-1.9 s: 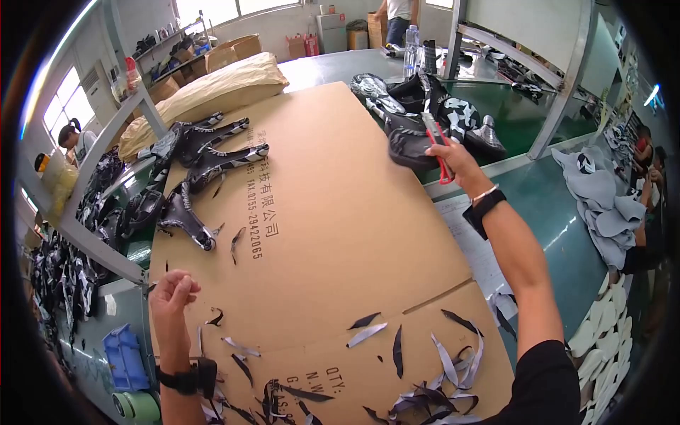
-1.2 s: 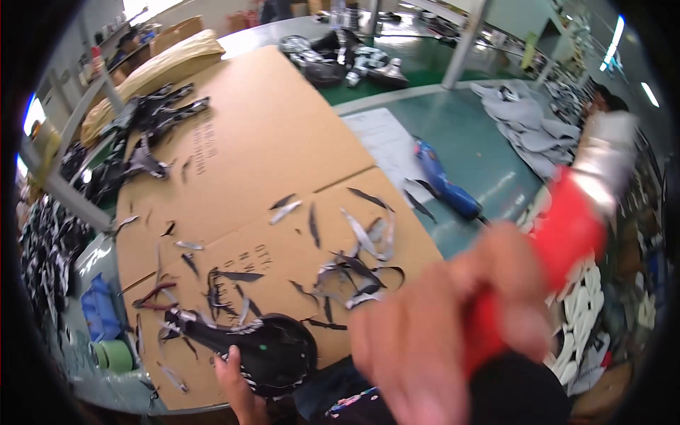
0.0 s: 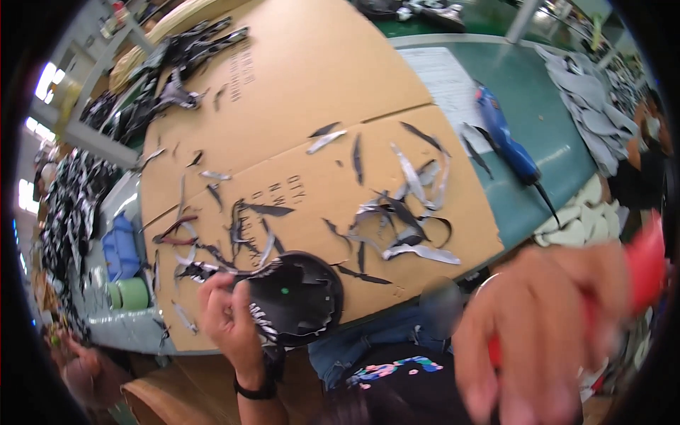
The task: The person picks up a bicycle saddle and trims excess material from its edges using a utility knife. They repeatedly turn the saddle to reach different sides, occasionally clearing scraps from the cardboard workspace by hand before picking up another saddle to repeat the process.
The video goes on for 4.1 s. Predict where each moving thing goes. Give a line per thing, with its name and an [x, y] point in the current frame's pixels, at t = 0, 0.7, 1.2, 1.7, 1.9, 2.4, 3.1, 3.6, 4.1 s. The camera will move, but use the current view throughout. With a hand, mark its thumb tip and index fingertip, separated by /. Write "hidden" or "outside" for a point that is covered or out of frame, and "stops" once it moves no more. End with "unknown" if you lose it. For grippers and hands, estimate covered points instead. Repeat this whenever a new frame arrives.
red utility knife: [622, 278] [353, 251] [364, 276] [320, 230] [367, 208] [368, 269] [367, 277] [364, 312] [364, 266]
black saddle with patterned edge: [283, 297] [284, 293] [286, 293] [291, 303] [296, 301] [299, 299] [288, 275] [292, 306] [315, 319]
left hand: [242, 285]/[241, 303] [326, 293]/[294, 254] [329, 289]/[295, 252] [334, 288]/[298, 259] [321, 278]/[283, 256] [319, 272]/[314, 265] [269, 283]/[262, 265] [291, 315]/[272, 302] [322, 335]/[293, 334]
right hand: [605, 338]/[604, 325] [372, 259]/[330, 255] [390, 305]/[357, 279] [333, 256]/[321, 213] [362, 238]/[358, 203] [392, 286]/[364, 253] [381, 295]/[362, 259] [370, 331]/[362, 290] [353, 299]/[361, 239]

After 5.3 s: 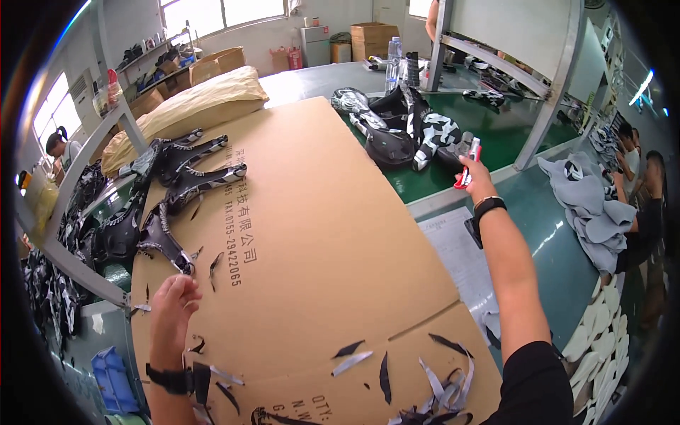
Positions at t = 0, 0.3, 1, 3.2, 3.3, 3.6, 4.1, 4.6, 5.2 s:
red utility knife: [469, 164] [486, 160] outside outside outside outside outside outside outside
black saddle with patterned edge: [455, 154] [455, 150] outside outside outside outside outside outside outside
left hand: [180, 276]/[187, 280] [170, 318]/[181, 323] outside outside outside outside outside outside outside
right hand: [458, 156]/[463, 157] [477, 150]/[472, 151] outside outside outside outside outside outside outside

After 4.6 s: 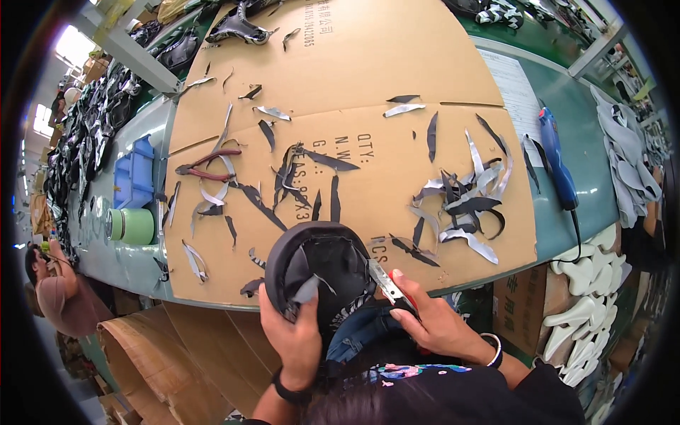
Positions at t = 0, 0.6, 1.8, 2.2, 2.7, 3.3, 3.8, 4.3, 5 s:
red utility knife: [393, 290] [359, 212] [496, 6] [520, 42] [434, 233] [431, 262] [430, 258] [412, 212] [423, 284]
black and white camouflage saddle: [500, 14] [500, 14] [502, 7] outside [326, 258] [330, 259] [325, 278] [339, 280] [347, 272]
left hand: [314, 289]/[293, 278] [320, 289]/[306, 275] [300, 57]/[306, 66] [369, 111]/[360, 53] [293, 225]/[282, 216] [378, 276]/[358, 228] [376, 283]/[352, 242] [378, 257]/[360, 229] [378, 249]/[374, 243]
right hand: [396, 318]/[397, 273] [375, 238]/[362, 189] outside/[489, 1] [514, 38]/[486, 34] [437, 255]/[435, 207] [434, 279]/[405, 257] [415, 284]/[416, 238] [407, 246]/[411, 199] [423, 312]/[430, 266]

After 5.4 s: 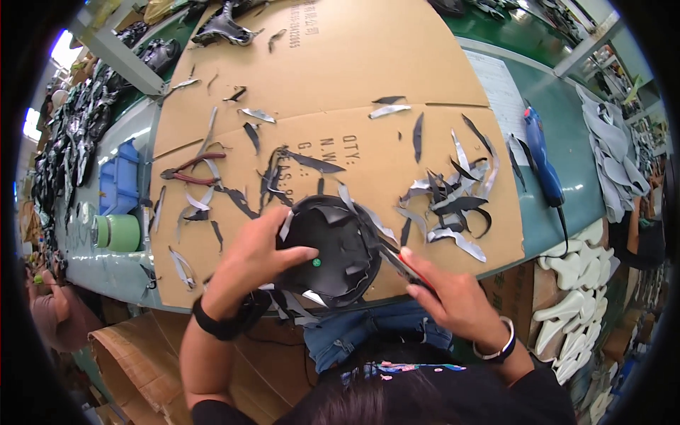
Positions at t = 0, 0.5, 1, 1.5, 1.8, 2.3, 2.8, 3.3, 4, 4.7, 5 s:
red utility knife: [407, 269] [385, 282] [375, 225] [501, 141] [503, 37] [462, 5] [462, 88] [430, 255] [402, 257] [379, 224] [376, 223]
black and white camouflage saddle: [324, 253] [313, 274] [345, 297] [298, 164] [169, 17] hidden hidden hidden hidden hidden hidden
black saddle with white edge: outside outside outside outside outside outside [389, 46] [316, 253] [322, 257] [328, 290] [325, 284]
left hand: [313, 243]/[302, 220] [303, 273]/[290, 259] [346, 309]/[316, 303] [278, 159]/[295, 169] [202, 35]/[207, 40] [248, 70]/[249, 74] [284, 120]/[306, 128] [308, 259]/[266, 236] [363, 267]/[343, 216] [355, 278]/[320, 242] [368, 254]/[363, 232]
right hand: [412, 293]/[406, 251] [388, 305]/[392, 257] [375, 267]/[395, 204] [499, 164]/[502, 132] [496, 56]/[491, 45] outside/[456, 1] [446, 100]/[435, 88] [427, 281]/[425, 234] [414, 290]/[402, 249] [386, 251]/[386, 209] [385, 252]/[385, 210]

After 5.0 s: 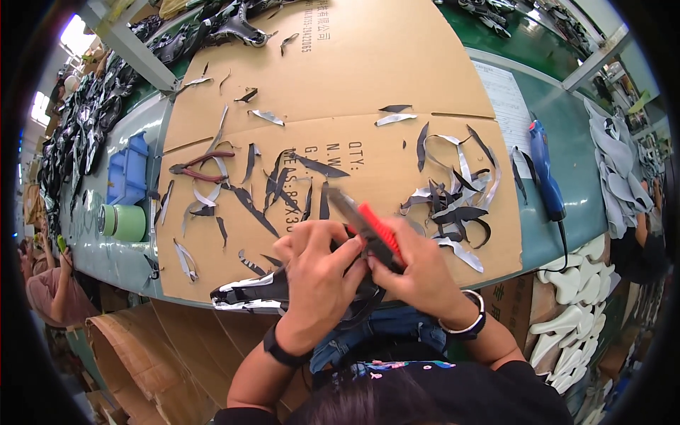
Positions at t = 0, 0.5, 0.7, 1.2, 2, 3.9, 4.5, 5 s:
red utility knife: [370, 231] [400, 278] [415, 304] [378, 265] [363, 232] [495, 49] [443, 241] [394, 267]
black saddle with white edge: [319, 287] [324, 279] [327, 277] [308, 265] [332, 292] hidden hidden hidden
black saddle with striped edge: outside outside outside outside outside [498, 37] [459, 213] [304, 232]
left hand: [361, 260]/[357, 238] [346, 249]/[340, 247] [281, 230]/[278, 223] [296, 262]/[296, 249] [333, 309]/[307, 300] unknown
right hand: [377, 259]/[379, 218] [409, 308]/[402, 266] [410, 326]/[415, 283] [387, 291]/[379, 248] [369, 260]/[375, 207] [485, 45]/[475, 48] [409, 295]/[373, 264] [372, 297]/[367, 266]

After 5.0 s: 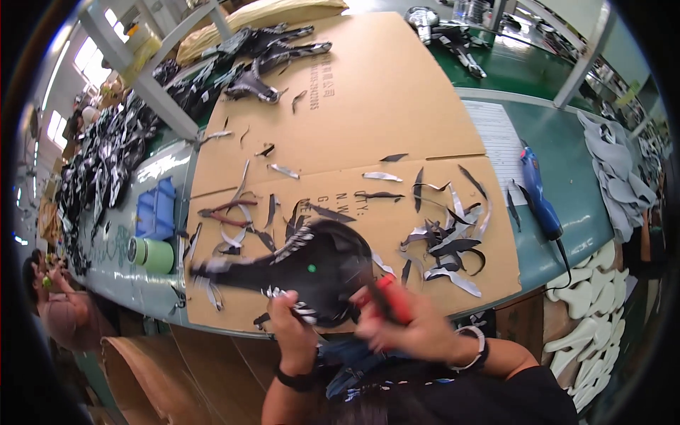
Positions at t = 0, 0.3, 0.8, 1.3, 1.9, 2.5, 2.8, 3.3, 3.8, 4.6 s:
red utility knife: [385, 297] [405, 288] [407, 301] [392, 287] [403, 271] [410, 339] [396, 295] [376, 311] [399, 284] [502, 192]
black saddle with striped edge: [308, 272] [321, 298] [317, 300] [318, 318] [331, 308] [335, 304] [322, 284] [312, 305] [325, 321] [304, 280]
left hand: [293, 290]/[301, 284] [303, 298]/[284, 285] [367, 318]/[345, 277] [372, 319]/[344, 289] [363, 287]/[358, 282] [334, 279]/[327, 277] [309, 281]/[297, 259] [305, 304]/[298, 289] [323, 334]/[303, 335] [275, 302]/[285, 293]
right hand: [366, 323]/[362, 298] [406, 306]/[401, 274] [418, 316]/[385, 300] [385, 310]/[393, 266] [400, 294]/[398, 254] [411, 357]/[412, 318] [407, 315]/[393, 282] [382, 332]/[377, 293] [384, 315]/[400, 263] [486, 207]/[497, 171]

